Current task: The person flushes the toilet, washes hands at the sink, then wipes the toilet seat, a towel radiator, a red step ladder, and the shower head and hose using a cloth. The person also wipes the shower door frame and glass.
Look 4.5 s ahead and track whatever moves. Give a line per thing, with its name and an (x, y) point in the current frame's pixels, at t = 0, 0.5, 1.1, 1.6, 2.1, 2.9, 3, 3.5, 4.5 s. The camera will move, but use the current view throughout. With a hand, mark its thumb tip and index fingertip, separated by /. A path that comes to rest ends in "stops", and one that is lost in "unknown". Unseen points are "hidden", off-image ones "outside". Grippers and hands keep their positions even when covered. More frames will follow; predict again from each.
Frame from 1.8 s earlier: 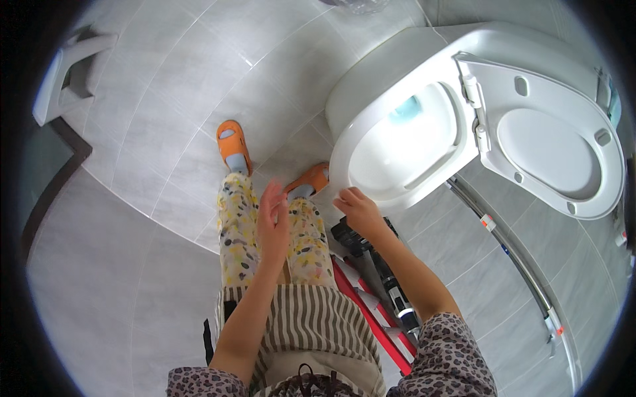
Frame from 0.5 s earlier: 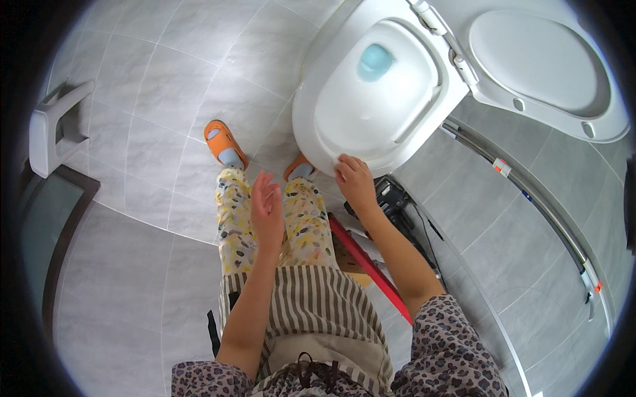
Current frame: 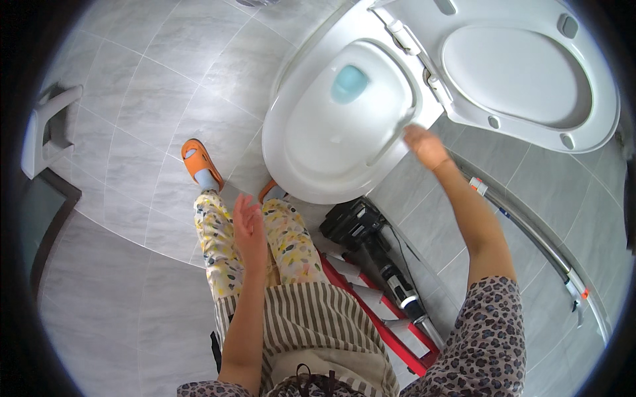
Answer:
crumpled white tissue: (407, 132) (415, 63) (399, 59) (411, 72) (419, 95) (429, 107) (425, 114) (404, 158) (323, 41)
left hand: (258, 212)/(243, 195) (266, 206)/(252, 190) (265, 202)/(253, 187) (262, 204)/(250, 190) (260, 206)/(247, 191) (268, 212)/(254, 196) (274, 212)/(261, 196) (259, 216)/(243, 198) (183, 218)/(171, 200)
right hand: (413, 144)/(408, 139) (412, 65)/(416, 60) (402, 68)/(402, 56) (414, 78)/(417, 71) (424, 101)/(429, 97) (430, 112)/(433, 102) (428, 118)/(431, 109) (407, 157)/(409, 153) (318, 45)/(322, 40)

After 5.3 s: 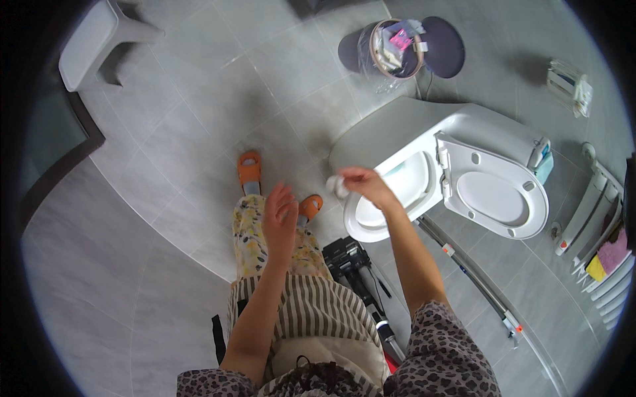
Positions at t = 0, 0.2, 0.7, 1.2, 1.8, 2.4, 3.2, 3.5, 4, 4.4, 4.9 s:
crumpled white tissue: (337, 186) (508, 111) hidden hidden hidden hidden hidden hidden hidden hidden hidden
left hand: (295, 204)/(281, 185) (295, 204)/(281, 184) (306, 218)/(294, 189) (379, 224)/(396, 135) unknown
right hand: (352, 182)/(348, 173) (505, 141)/(518, 127) (357, 198)/(361, 178) (392, 297)/(393, 290) (602, 135)/(595, 127) unknown

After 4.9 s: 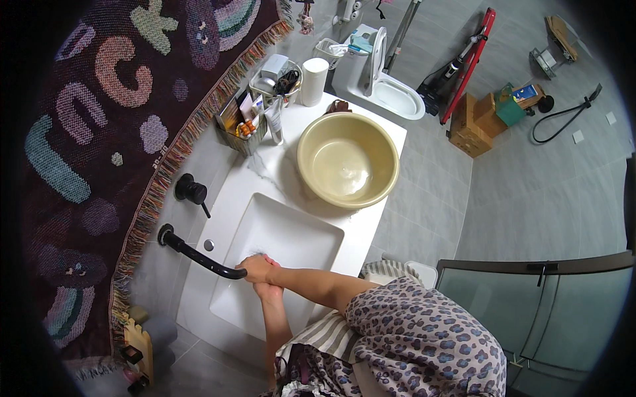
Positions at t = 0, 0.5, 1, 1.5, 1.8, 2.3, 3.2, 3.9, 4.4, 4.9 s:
beige plastic basin: (348, 161) (348, 161) (348, 161) (348, 161) (348, 161) (348, 161) (348, 161) (347, 162) (338, 180) (348, 155)
brown cloth: (339, 107) (339, 107) (339, 107) (339, 107) (339, 107) (339, 107) (339, 107) (339, 107) (344, 113) (373, 117)
left hand: (251, 263)/(259, 258) (245, 255)/(249, 265) (249, 256)/(245, 251) (258, 267)/(256, 263) (248, 255)/(253, 251) (257, 254)/(261, 252) (251, 298)/(256, 302) (315, 201)/(299, 198) (308, 208)/(289, 204) (352, 133)/(339, 124)
right hand: (249, 274)/(245, 273) (260, 277)/(248, 267) (251, 263)/(252, 259) (244, 256)/(253, 264) (245, 258)/(250, 260) (216, 212)/(220, 215) (322, 209)/(325, 218) (363, 111)/(358, 105) (350, 110)/(347, 109) (384, 105)/(376, 105)

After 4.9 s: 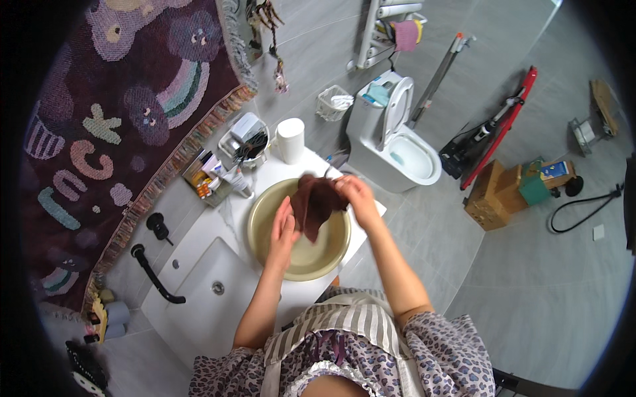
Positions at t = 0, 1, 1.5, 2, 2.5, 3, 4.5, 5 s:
brown cloth: (318, 202) (301, 224) (341, 240) (364, 235) (422, 218) (443, 222) (451, 81) (461, 23)
left hand: (288, 218)/(287, 201) (291, 225)/(293, 212) (327, 241)/(321, 223) (339, 212)/(330, 205) (396, 208)/(390, 195) (450, 228)/(449, 201) outside outside
right hand: (336, 189)/(332, 186) (335, 253)/(330, 237) (355, 238)/(347, 227) (392, 221)/(399, 221) (451, 221)/(448, 201) (454, 214)/(458, 195) (462, 74)/(451, 70) (477, 28)/(468, 18)

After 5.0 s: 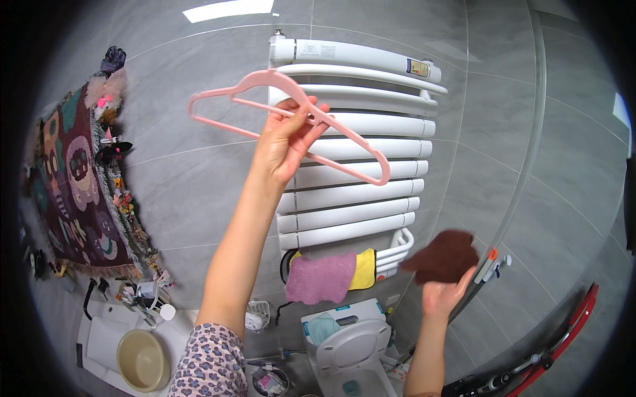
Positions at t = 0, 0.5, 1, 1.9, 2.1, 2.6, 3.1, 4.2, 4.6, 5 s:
brown cloth: (443, 258) (314, 71) (298, 76) (444, 93) (451, 92) (428, 80) (294, 74) (410, 56) (434, 67) (346, 45)
pink clothes hanger: (288, 117) (270, 264) (279, 260) (264, 255) (257, 254) (254, 172) (250, 85) (253, 88) (253, 92) (260, 90)
left hand: (303, 110)/(305, 103) (288, 269)/(282, 254) (293, 256)/(287, 247) (279, 247)/(274, 239) (274, 246)/(268, 236) (254, 157)/(270, 167) (237, 67)/(262, 60) (246, 57)/(264, 62) (249, 56)/(256, 82) (255, 58)/(260, 82)
right hand: (474, 268)/(465, 244) (290, 77)/(284, 58) (273, 84)/(277, 70) (454, 76)/(449, 79) (460, 79)/(451, 81) (412, 68)/(418, 60) (291, 45)/(283, 36) (401, 58)/(395, 44) (426, 65)/(423, 51) (352, 47)/(341, 35)

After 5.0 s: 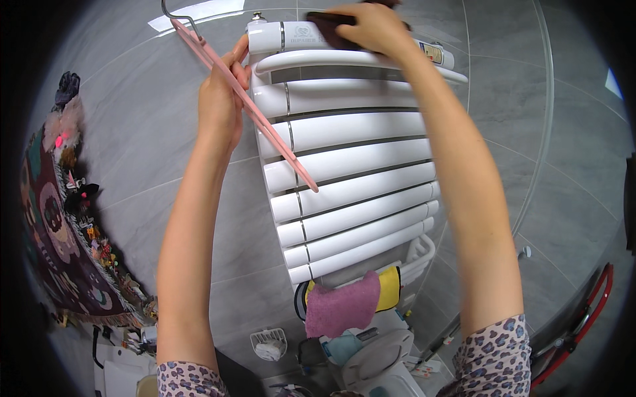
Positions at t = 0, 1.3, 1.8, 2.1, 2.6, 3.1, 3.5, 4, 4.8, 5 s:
brown cloth: (346, 27) (295, 43) (301, 43) (288, 41) (274, 38) (437, 51) (388, 36) (254, 91) (296, 97) (319, 83)
pink clothes hanger: (241, 95) (263, 80) (267, 82) (255, 83) (246, 68) (241, 82) (241, 88) (219, 117) (230, 131) (224, 123)
left hand: (229, 52)/(239, 85) (240, 24)/(267, 31) (238, 22)/(262, 21) (240, 23)/(264, 29) (230, 29)/(253, 25) (215, 32)/(243, 27) (217, 39)/(240, 34) (213, 81)/(226, 89) (227, 96)/(238, 93) (224, 92)/(233, 88)

